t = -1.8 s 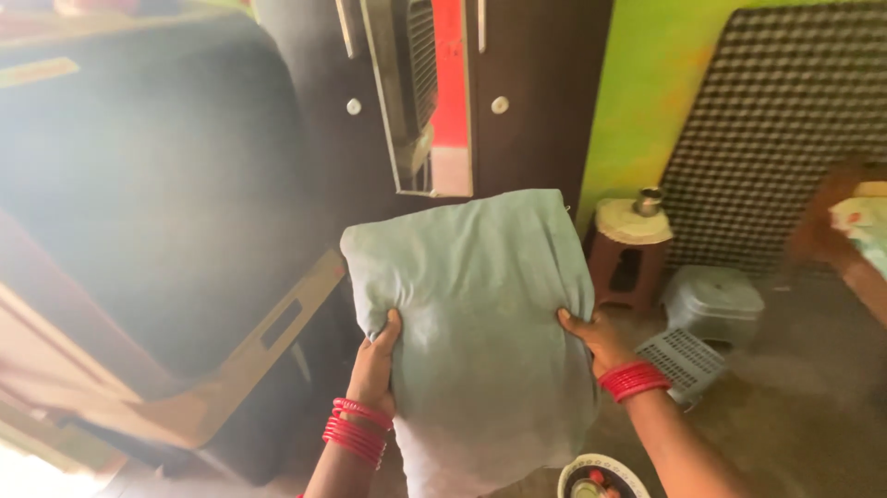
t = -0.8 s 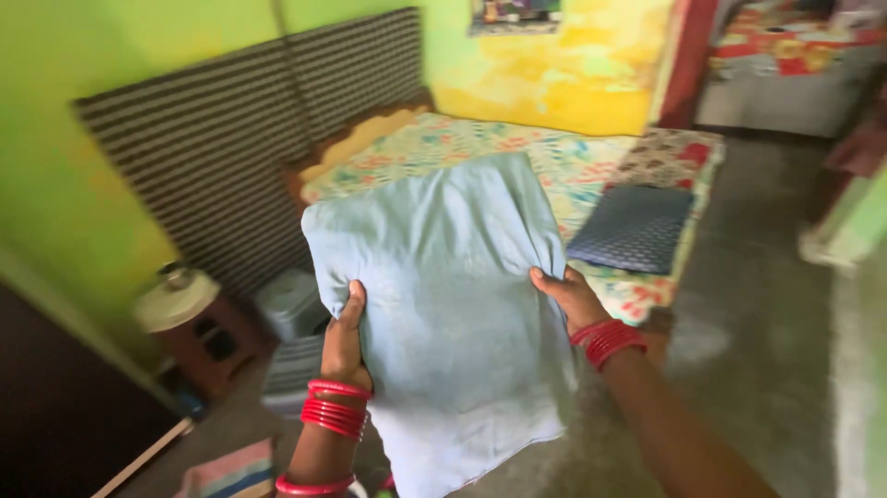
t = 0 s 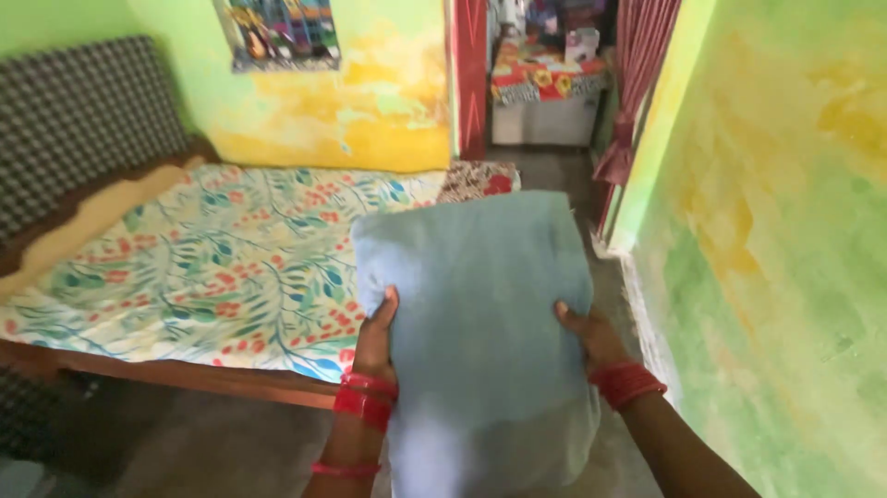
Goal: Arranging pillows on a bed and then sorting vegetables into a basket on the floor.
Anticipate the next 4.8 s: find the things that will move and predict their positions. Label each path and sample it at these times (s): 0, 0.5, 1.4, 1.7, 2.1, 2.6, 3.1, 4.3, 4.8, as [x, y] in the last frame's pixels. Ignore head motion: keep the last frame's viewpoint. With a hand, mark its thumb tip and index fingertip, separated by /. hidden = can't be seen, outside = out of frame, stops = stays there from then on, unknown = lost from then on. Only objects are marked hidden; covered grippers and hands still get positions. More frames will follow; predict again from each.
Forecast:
light blue pillow: [482, 346] [590, 241] [498, 209] [474, 286] [477, 265] [478, 268] [467, 279] [468, 268] [478, 263]
left hand: [396, 297]/[409, 292] [525, 194]/[530, 201] [454, 179]/[447, 192] [445, 225]/[429, 216] [456, 290]/[441, 293] [458, 332]/[458, 340] [411, 336]/[402, 358] [406, 316]/[393, 316] [427, 300]/[414, 308]
right hand: [563, 313]/[556, 308] [647, 216]/[641, 220] [526, 224]/[522, 231] [507, 283]/[518, 283] [483, 238]/[481, 228] [469, 265]/[459, 255] [444, 253]/[439, 250] [424, 236]/[420, 239] [455, 228]/[451, 231]

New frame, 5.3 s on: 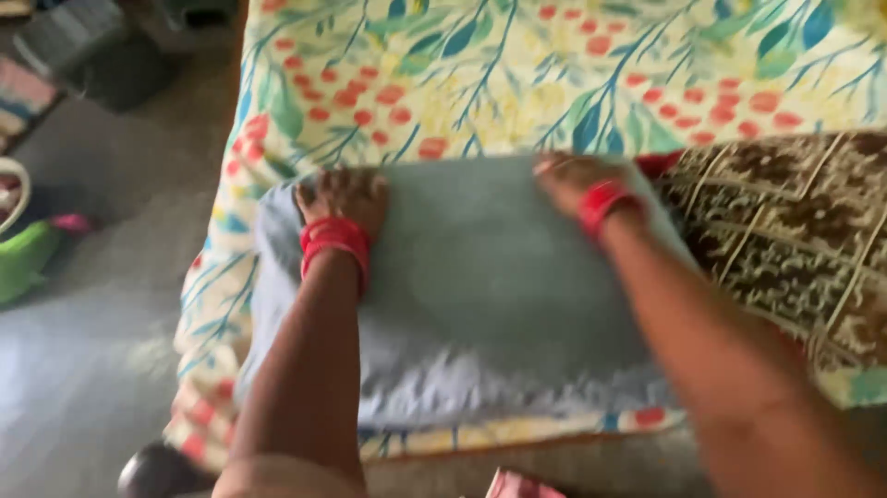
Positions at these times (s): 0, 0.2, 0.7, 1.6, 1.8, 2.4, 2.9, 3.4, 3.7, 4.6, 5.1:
light blue pillow: [471, 290] [448, 290] [448, 290] [448, 290] [448, 290] [448, 290] [448, 290] [448, 290] hidden hidden hidden
left hand: [384, 191]/[375, 179] [382, 206]/[367, 176] [288, 304]/[255, 269] [326, 230]/[311, 208] [320, 233]/[296, 213] [214, 302]/[170, 253] outside outside outside outside outside
right hand: [540, 172]/[541, 159] [565, 178]/[577, 168] [587, 242]/[599, 200] [504, 213]/[508, 184] [511, 207]/[518, 178] [434, 233]/[450, 201] [24, 183]/[45, 130] outside outside outside outside

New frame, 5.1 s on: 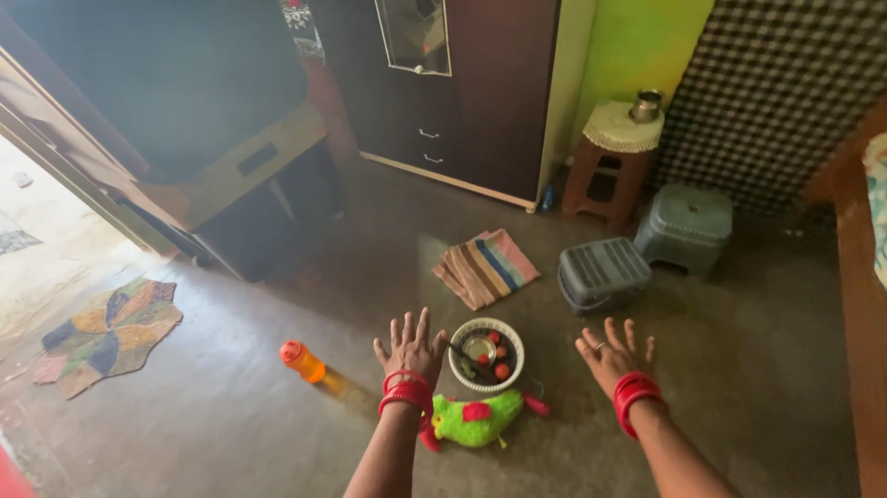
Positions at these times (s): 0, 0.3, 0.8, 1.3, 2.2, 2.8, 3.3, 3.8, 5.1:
round white-rimmed plastic basket: [486, 354] [486, 354] [486, 354] [486, 354] [486, 354] [503, 363] [499, 362] [498, 356] [501, 333]
left hand: [446, 331]/[424, 306] [460, 316]/[440, 296] [471, 321]/[458, 301] [482, 342]/[472, 322] [489, 365]/[485, 348] [476, 361]/[453, 344] [469, 360]/[470, 355] [469, 360]/[453, 347] [473, 346]/[460, 355]
right hand: [578, 344]/[588, 329] [562, 310]/[568, 299] [537, 309]/[544, 298] [521, 327]/[527, 314] [522, 357]/[520, 344] [540, 363]/[547, 344] [535, 359]/[541, 346] [517, 354]/[515, 338] [536, 344]/[524, 329]

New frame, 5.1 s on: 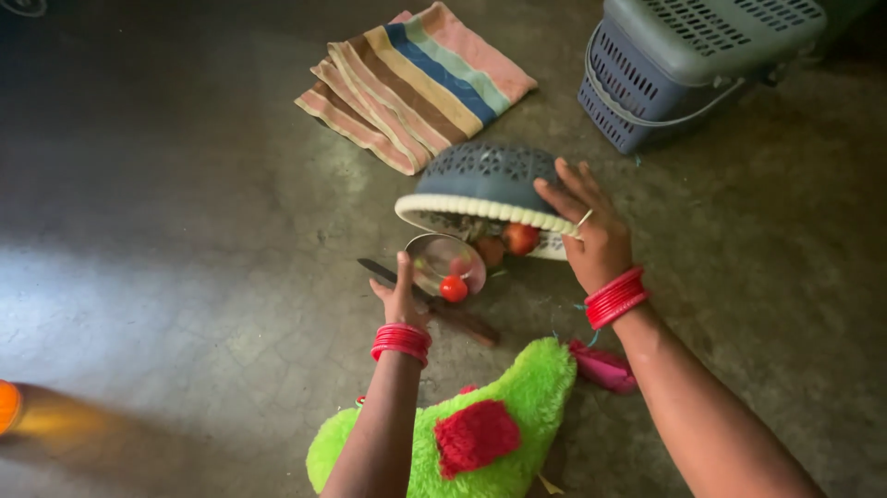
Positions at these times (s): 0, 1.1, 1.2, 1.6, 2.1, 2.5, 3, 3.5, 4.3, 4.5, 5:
round white-rimmed plastic basket: [492, 198] [618, 209] [626, 173] [507, 173] [362, 205] [364, 190] stops
small steel bowl: [443, 268] [430, 308] [422, 276] [394, 312] stops
red tomato: [453, 288] [453, 288] [453, 288] [453, 288] [387, 293] [338, 297] [323, 302] [370, 224] stops
red tomato: [477, 235] [477, 235] [477, 235] [477, 235] [477, 235] [477, 235] [477, 235] [457, 276] [382, 246] [349, 234] [349, 234]
red pomegranate: [521, 237] [521, 237] [521, 237] [533, 253] [541, 265] [536, 233] [415, 222] [376, 213] [326, 200] stops
orange-brown onion: [489, 250] [489, 250] [489, 250] [489, 250] [489, 250] [489, 250] [489, 250] [489, 250] [489, 250] [546, 350] [486, 213]
cut green cucumber: [442, 324] [442, 324] [442, 324] [442, 324] [442, 324] [442, 324] hidden hidden hidden hidden [433, 206]
left hand: [397, 258]/[372, 281] [449, 314]/[439, 310] [447, 310]/[436, 307] [434, 257]/[406, 244] [352, 266]/[344, 257] [356, 282]/[343, 273] [353, 302]/[337, 275] [387, 228]/[357, 182] [494, 306]/[508, 270] [495, 286]/[503, 270] [443, 201]/[416, 191]
right hand: [573, 223]/[547, 181] [675, 221]/[638, 182] [688, 219]/[656, 170] [575, 217]/[584, 199] [541, 263]/[530, 243] [524, 239]/[540, 211] [447, 216]/[454, 192] [461, 288]/[448, 262] [521, 250]/[526, 246] [532, 342]/[549, 330] [486, 183]/[481, 193]

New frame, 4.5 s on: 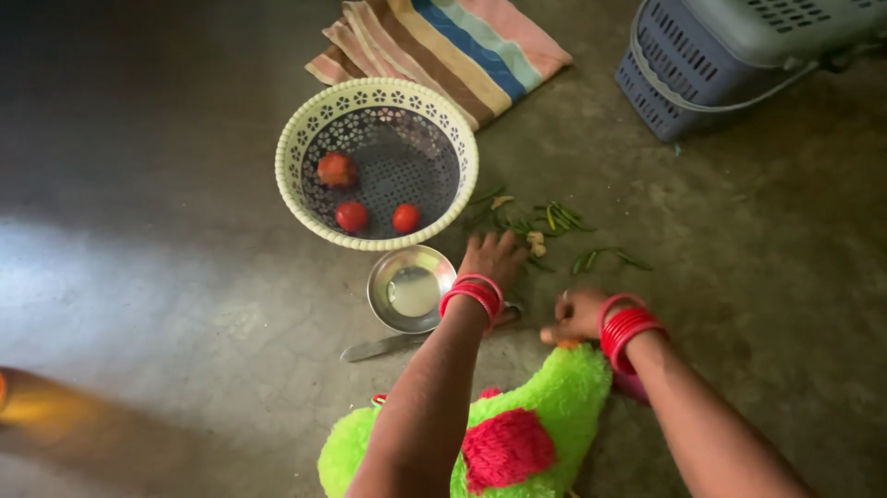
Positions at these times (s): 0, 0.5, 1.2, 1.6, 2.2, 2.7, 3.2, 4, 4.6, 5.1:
orange-brown onion: [570, 340] [513, 195] [363, 141] stops
cut green cucumber: hidden [456, 185] [329, 156] stops
bunch of green chilies: [547, 221] [547, 221] [547, 221] [547, 221] [547, 221] [543, 248] [583, 251] [443, 217] stops
knobby ginger piece: [536, 243] [536, 243] [531, 240] [533, 238] [418, 161] stops
left hand: [513, 270]/[521, 254] [466, 179]/[437, 167] [476, 273]/[464, 246] [478, 274]/[488, 266] [382, 191]/[394, 153] [501, 215]/[495, 194] [480, 258]/[488, 250] [548, 333]/[549, 315] [559, 290]/[552, 280] [566, 295]/[566, 286]
right hand: [548, 330]/[565, 318] [514, 162]/[506, 172] [533, 250]/[543, 198] [533, 254]/[540, 233] [507, 152]/[506, 145] [531, 254]/[536, 229] [559, 251]/[559, 235] [582, 282]/[584, 267] [649, 292]/[648, 277] [614, 300]/[612, 296]

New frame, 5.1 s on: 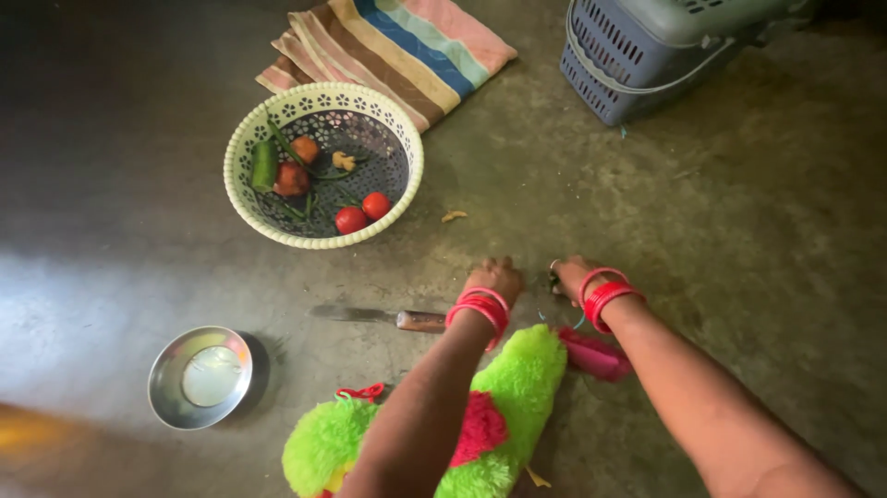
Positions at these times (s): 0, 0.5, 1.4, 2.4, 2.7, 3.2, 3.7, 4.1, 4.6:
round white-rimmed plastic basket: [323, 165] [323, 165] [323, 165] [323, 165] [360, 144] [426, 209] stops
small steel bowl: [200, 378] [200, 378] [200, 378] [200, 378] [200, 378] [200, 378] [200, 378] [214, 367] [270, 332]
wooden-handled knife: [396, 318] [396, 318] [404, 302] [379, 205] [372, 179] [406, 203] [437, 225] [460, 242] [460, 242]
cut green cucumber: [263, 166] [263, 166] [263, 166] [263, 166] [263, 166] [349, 195] [347, 208] [346, 217] [346, 217]
left hand: [510, 281]/[512, 272] [355, 170]/[334, 144] [470, 317]/[479, 295] [300, 193]/[278, 189] [359, 207]/[337, 192] [351, 224]/[333, 199] [357, 230]/[340, 200] [227, 338]/[187, 330] [279, 342]/[254, 317]
right hand: [559, 281]/[557, 277] [442, 157]/[434, 130] [540, 256]/[540, 251] [416, 245]/[406, 214] [392, 187]/[391, 156] [442, 208]/[431, 205] [391, 222]/[369, 204] [314, 359]/[280, 361] [338, 319]/[306, 310]

